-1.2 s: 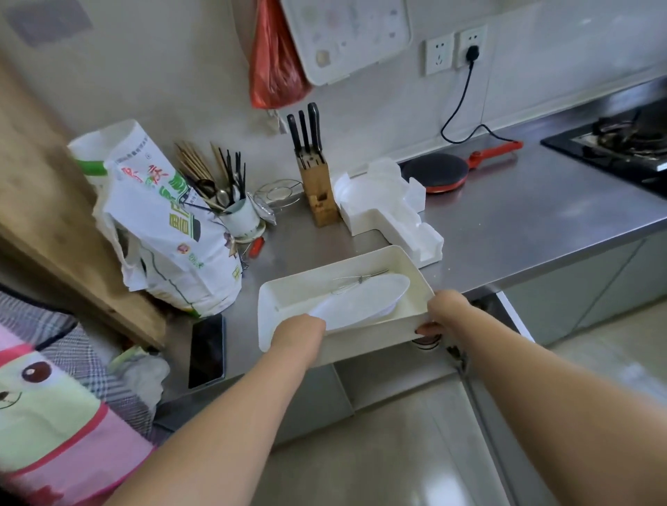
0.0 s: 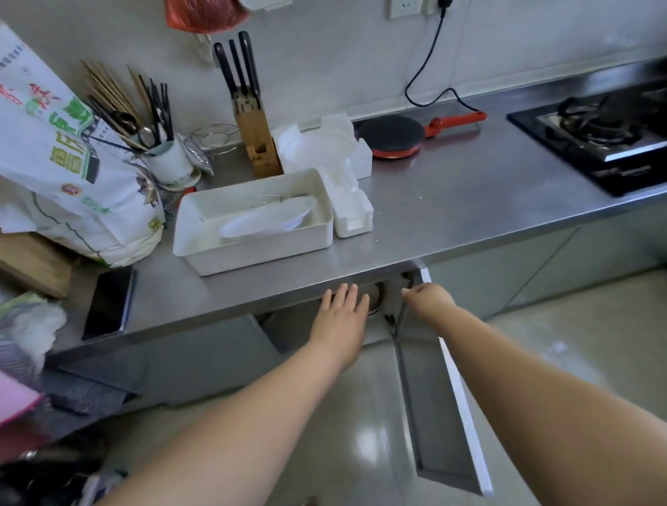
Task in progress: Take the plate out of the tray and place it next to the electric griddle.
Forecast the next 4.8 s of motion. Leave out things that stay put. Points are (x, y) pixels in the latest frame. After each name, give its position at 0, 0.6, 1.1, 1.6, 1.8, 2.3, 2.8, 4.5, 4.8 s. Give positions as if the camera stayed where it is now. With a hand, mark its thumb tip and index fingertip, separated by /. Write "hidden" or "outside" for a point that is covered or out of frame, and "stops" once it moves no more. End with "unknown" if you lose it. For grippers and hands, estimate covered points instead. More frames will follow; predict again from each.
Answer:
white round plate: (268, 218) (268, 218) (268, 218) (268, 218) (268, 218) (268, 218) (269, 220) hidden (330, 151)
grey-green cabinet door: (440, 391) (418, 374) (354, 330) (323, 341) (324, 341) (345, 343) stops
left hand: (355, 324)/(360, 284) (457, 419)/(441, 400) (317, 366)/(310, 345) (251, 313)/(255, 297) (253, 318)/(260, 303) (206, 257)/(222, 262) (224, 223)/(227, 229) unknown
right hand: (405, 289)/(408, 298) (425, 342)/(428, 378) (351, 340)/(353, 338) (320, 308)/(315, 294) (319, 305)/(312, 293) (281, 245)/(275, 252) (285, 186)/(281, 185) unknown

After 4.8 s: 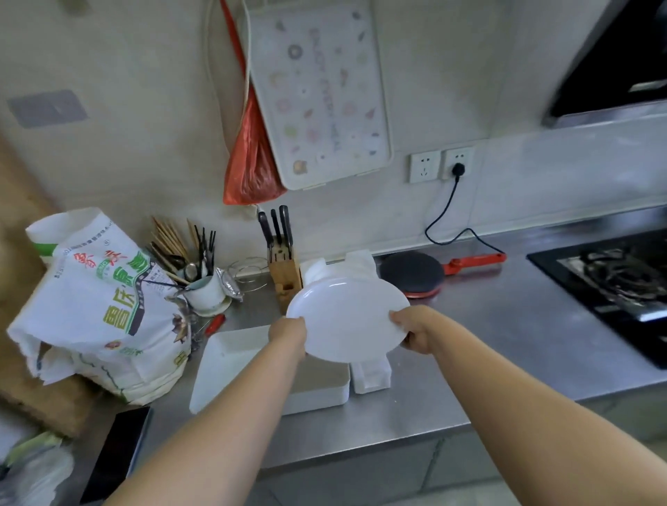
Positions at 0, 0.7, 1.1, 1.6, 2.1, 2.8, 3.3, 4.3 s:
white round plate: (348, 318) (508, 291) (501, 293) (487, 306) (489, 295) stops
small metal whisk: hidden hidden hidden hidden (499, 276) (494, 292) stops
black power cord: (434, 241) (434, 241) (434, 241) (434, 241) (434, 241) (434, 241) (435, 241) (428, 254)
left hand: (299, 321)/(295, 326) (461, 289)/(459, 290) (470, 301)/(463, 299) (453, 319)/(443, 318) (460, 303)/(454, 299) (454, 278)/(442, 268) (465, 258)/(463, 256) (462, 260)/(464, 252)
right hand: (387, 312)/(386, 317) (544, 285)/(542, 295) (538, 284)/(542, 288) (535, 290)/(533, 295) (508, 280)/(504, 284) (497, 269)/(493, 273) (478, 235)/(474, 226) (475, 249)/(469, 245)

